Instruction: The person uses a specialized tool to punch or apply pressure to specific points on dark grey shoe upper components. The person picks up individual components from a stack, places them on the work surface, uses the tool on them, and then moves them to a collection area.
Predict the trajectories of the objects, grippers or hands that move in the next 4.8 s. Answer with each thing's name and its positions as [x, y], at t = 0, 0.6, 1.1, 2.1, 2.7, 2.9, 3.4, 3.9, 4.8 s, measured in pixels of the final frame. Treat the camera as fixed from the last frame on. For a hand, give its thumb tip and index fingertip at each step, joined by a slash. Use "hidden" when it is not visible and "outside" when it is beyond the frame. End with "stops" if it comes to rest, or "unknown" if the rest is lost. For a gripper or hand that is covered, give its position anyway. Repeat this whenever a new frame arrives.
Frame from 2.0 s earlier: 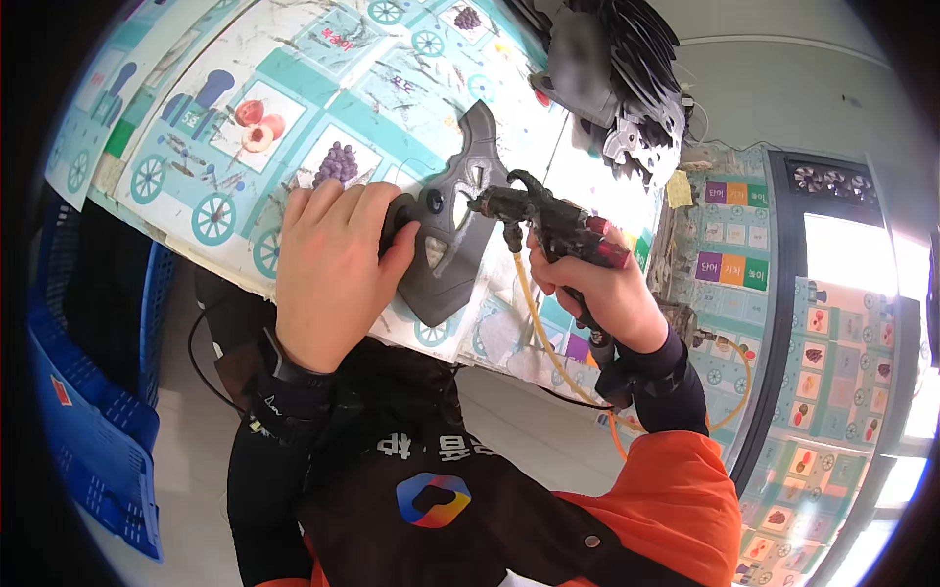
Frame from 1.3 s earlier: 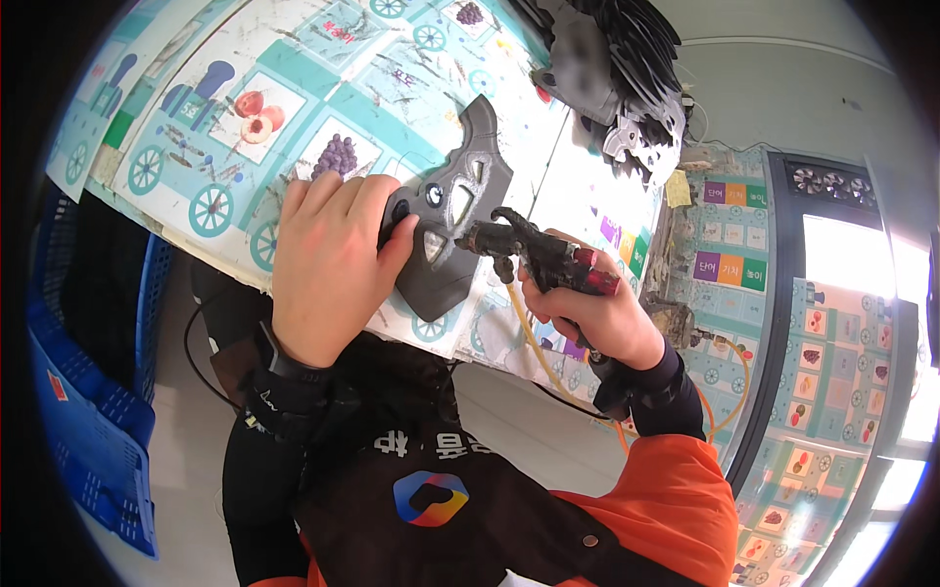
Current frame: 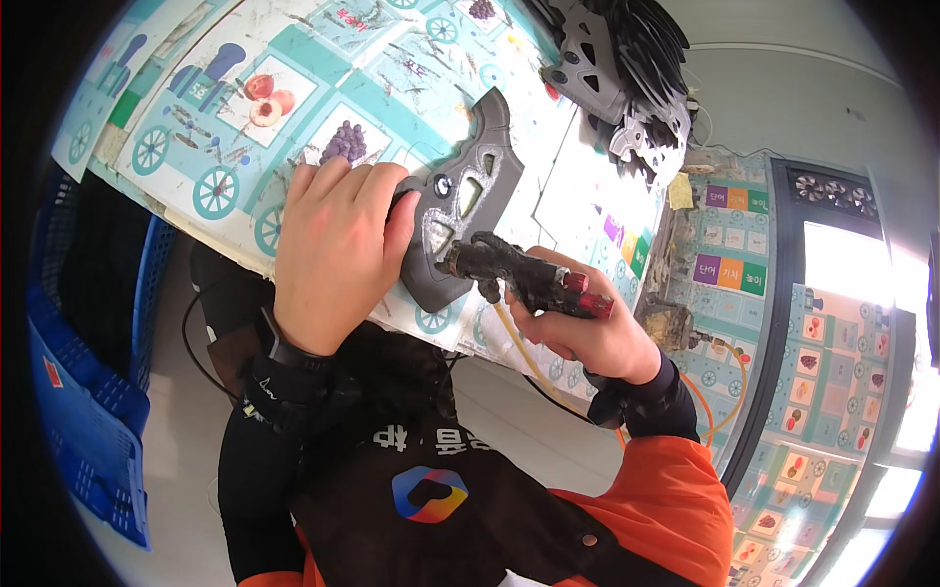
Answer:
black spray gun with red knobs: [532, 279] [587, 251] [572, 252] stops
dark grey shoe upper piece: [458, 213] [476, 200] hidden hidden hidden hidden hidden hidden hidden
right hand: [534, 324]/[513, 285] [585, 285]/[592, 251] [567, 300]/[592, 268] [544, 316]/[543, 311] [546, 314]/[534, 311] [542, 318]/[533, 314] [525, 325]/[525, 321] [545, 319]/[527, 317] [529, 326]/[527, 322]

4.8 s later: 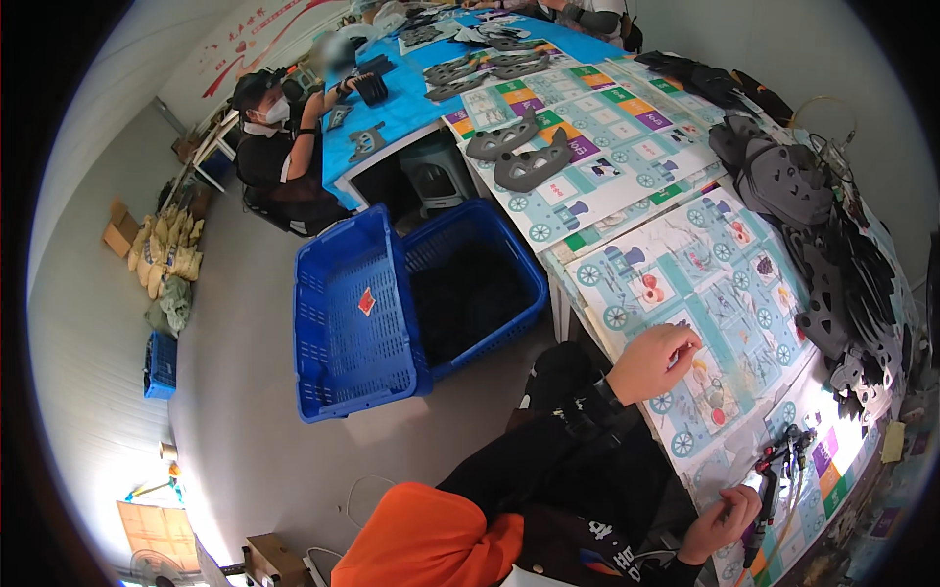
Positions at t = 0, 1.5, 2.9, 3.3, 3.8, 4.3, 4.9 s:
black spray gun with red knobs: [781, 458] [781, 458] [778, 454] [787, 458] [762, 449] [744, 441] [740, 447]
dark grey shoe upper piece: [825, 301] [825, 301] [712, 355] [720, 376] [727, 385] stops
left hand: [689, 355]/[693, 346] [751, 292]/[751, 292] [693, 336]/[679, 323] [696, 379]/[704, 340] [698, 378]/[710, 356] stops
right hand: [726, 505]/[727, 498] [719, 502]/[723, 498] [757, 490]/[791, 458] [773, 486]/[796, 460] [751, 483]/[743, 455] [734, 468]/[728, 447] [730, 476]/[734, 446]

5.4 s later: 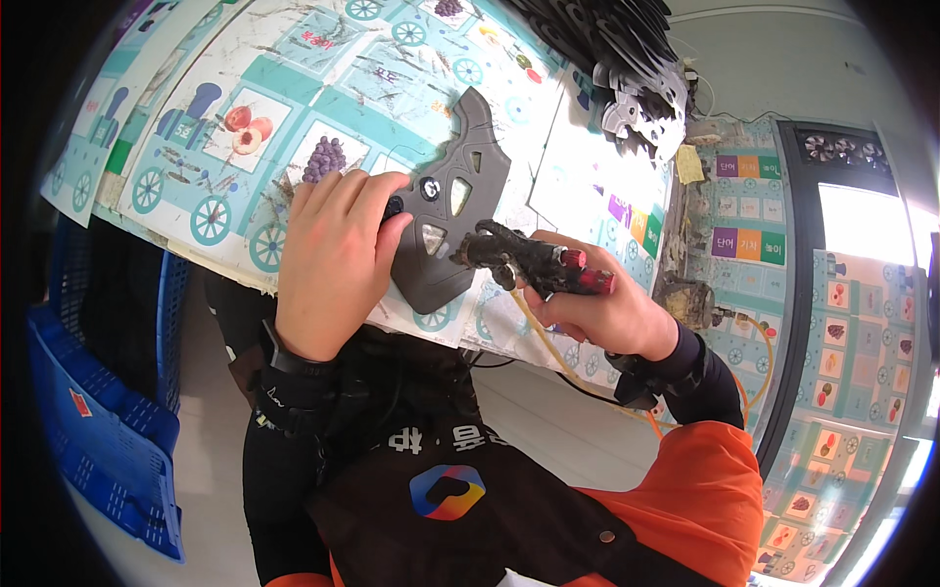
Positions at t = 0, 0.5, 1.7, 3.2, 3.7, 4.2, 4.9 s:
black spray gun with red knobs: [535, 261] [551, 245] [571, 198] [563, 199] [561, 206] [551, 209] [549, 249]
right hand: [540, 308]/[516, 259] [549, 290]/[529, 259] [567, 247]/[553, 223] [561, 248]/[547, 224] [556, 256]/[544, 230] [549, 263]/[531, 228] [548, 296]/[531, 268]

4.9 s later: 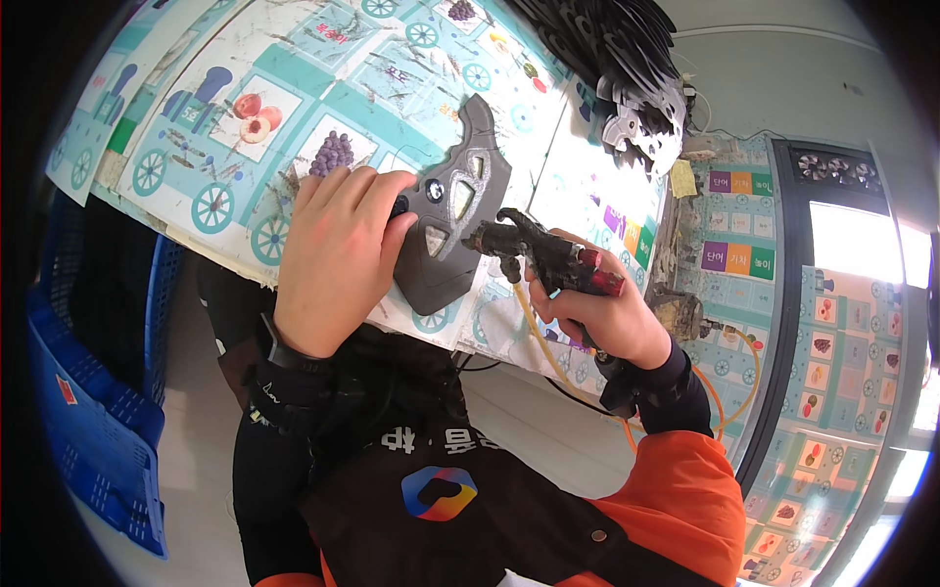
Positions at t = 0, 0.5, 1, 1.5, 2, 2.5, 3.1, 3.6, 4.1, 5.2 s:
black spray gun with red knobs: [551, 255] [535, 249] [519, 272] [537, 278] [579, 248] [578, 271] [604, 284] stops
dark grey shoe upper piece: [452, 214] [452, 214] [452, 213] [453, 209] [352, 121] [123, 82] [114, 77] stops
dark grey shoe upper piece: hidden hidden hidden hidden hidden hidden hidden hidden outside [578, 235]
left hand: [403, 216]/[406, 181] [403, 216]/[408, 179] [405, 216]/[409, 180] [405, 210]/[407, 174] [280, 151]/[266, 105] unknown
right hand: [547, 302]/[531, 274] [536, 298]/[516, 267] [526, 317]/[502, 276] [541, 327]/[525, 263] [572, 281]/[582, 240] [563, 305]/[582, 263] [541, 339]/[547, 332] [531, 347]/[541, 339] [535, 345]/[544, 337] [591, 371]/[606, 356]

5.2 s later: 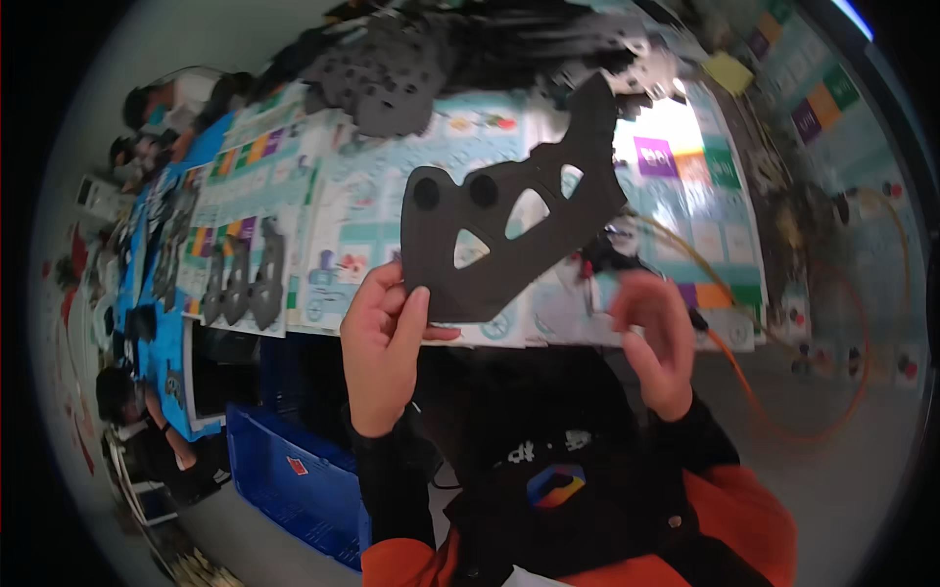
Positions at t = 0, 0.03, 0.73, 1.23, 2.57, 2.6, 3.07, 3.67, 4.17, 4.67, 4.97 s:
black spray gun with red knobs: [609, 257] [609, 257] [609, 257] [609, 257] [529, 274] [523, 275] [520, 281] [515, 285] [532, 270] [540, 249] [532, 241]
dark grey shoe upper piece: [514, 227] [530, 242] [560, 309] [533, 322] [483, 258] stops
left hand: [411, 277]/[409, 248] [432, 302]/[432, 272] [467, 344]/[469, 346] [465, 333]/[463, 305] [456, 279]/[440, 263] stops
right hand: [619, 325]/[616, 304] [608, 326]/[605, 298] [569, 333]/[556, 320] [547, 338]/[537, 326] [580, 304]/[538, 291] [571, 306]/[533, 294] [548, 314]/[534, 288] [544, 316]/[535, 298] [558, 301]/[548, 276] [564, 277]/[556, 252] [557, 273]/[553, 261]

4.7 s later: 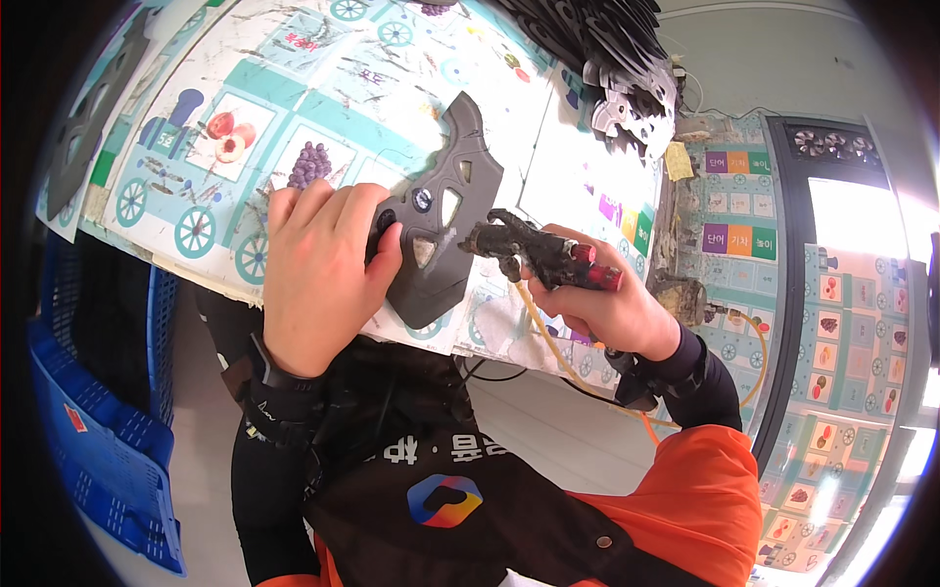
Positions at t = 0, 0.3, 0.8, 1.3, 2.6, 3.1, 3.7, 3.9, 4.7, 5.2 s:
black spray gun with red knobs: [543, 254] [551, 245] [559, 225] [567, 204] [548, 201] [557, 211] [556, 215] [552, 211] [540, 241] [530, 254]
right hand: [542, 293]/[530, 254] [546, 290]/[534, 267] [552, 270]/[540, 247] [558, 249]/[544, 226] [539, 241]/[528, 228] [547, 254]/[534, 232] [552, 262]/[536, 241] [546, 258]/[531, 234] [531, 288]/[518, 262] [525, 304]/[510, 249]

